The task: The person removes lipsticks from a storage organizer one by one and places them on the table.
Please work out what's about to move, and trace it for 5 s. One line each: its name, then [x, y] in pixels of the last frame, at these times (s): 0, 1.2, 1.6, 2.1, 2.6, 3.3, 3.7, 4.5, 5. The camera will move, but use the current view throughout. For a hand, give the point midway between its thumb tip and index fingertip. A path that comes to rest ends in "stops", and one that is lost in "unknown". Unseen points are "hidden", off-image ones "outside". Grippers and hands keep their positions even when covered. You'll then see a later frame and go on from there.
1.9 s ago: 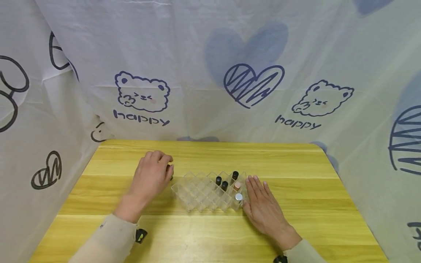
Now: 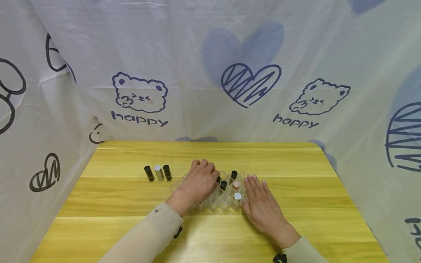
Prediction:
black lipstick with a metallic band: [218, 180] [219, 179] [219, 177] [218, 175] [214, 171] [193, 166] [174, 168] [142, 176] [138, 178]
left hand: [214, 178] [215, 176] [214, 175] [213, 173] [210, 170] [192, 166] [174, 166] [143, 173] [138, 175]

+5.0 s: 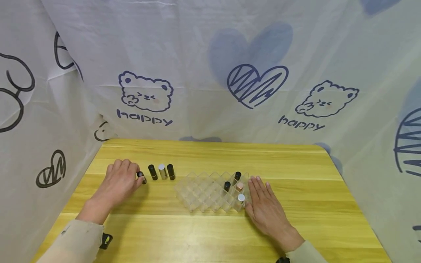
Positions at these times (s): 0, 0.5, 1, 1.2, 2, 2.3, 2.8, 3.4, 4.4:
left hand: [142, 174] [141, 174] [141, 171] [142, 170] [144, 166] [145, 166] [146, 165] [169, 161] [224, 179]

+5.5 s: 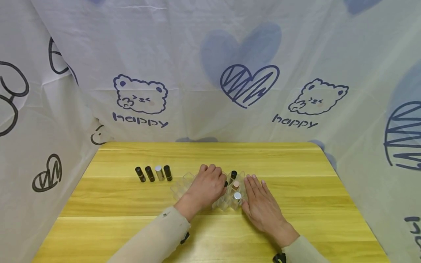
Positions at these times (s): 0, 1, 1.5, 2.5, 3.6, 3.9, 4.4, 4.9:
black lipstick with a glossy cap: [226, 184] [226, 184] [226, 183] [226, 182] [201, 171] [188, 171] [163, 172] [159, 180]
left hand: [221, 181] [222, 179] [222, 179] [222, 179] [199, 170] [187, 169] [164, 171] [159, 177]

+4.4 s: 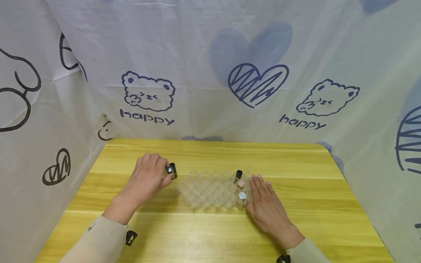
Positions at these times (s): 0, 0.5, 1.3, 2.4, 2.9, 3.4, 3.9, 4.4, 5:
black lipstick with a glossy cap: [169, 170] [165, 177] [171, 179] stops
left hand: [170, 169] [165, 175] [171, 178] [172, 176] [171, 175] [176, 172] [199, 176] [225, 187] [239, 192]

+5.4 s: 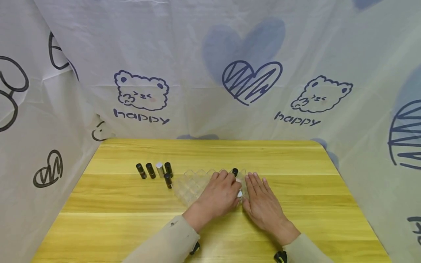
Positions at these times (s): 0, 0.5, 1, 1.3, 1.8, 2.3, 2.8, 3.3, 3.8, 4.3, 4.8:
lipstick with a round silver top: [239, 194] [240, 194] [240, 193] [240, 193] [240, 192] [242, 190] [237, 184] [224, 177] [210, 174] [193, 172] [173, 174]
left hand: [235, 189] [235, 189] [234, 187] [235, 188] [235, 187] [236, 186] [232, 180] [219, 175] [206, 174] [191, 171] [171, 172]

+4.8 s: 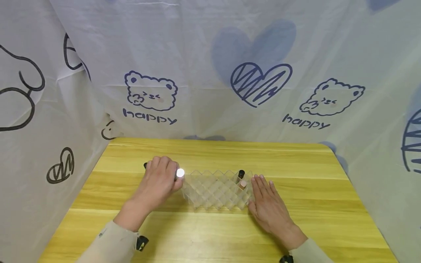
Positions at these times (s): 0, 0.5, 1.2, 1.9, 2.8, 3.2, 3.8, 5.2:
lipstick with a round silver top: [180, 174] [164, 175] [163, 179] stops
left hand: [178, 172] [164, 175] [163, 178] [165, 179] [165, 178] [165, 178] [165, 170] [240, 180]

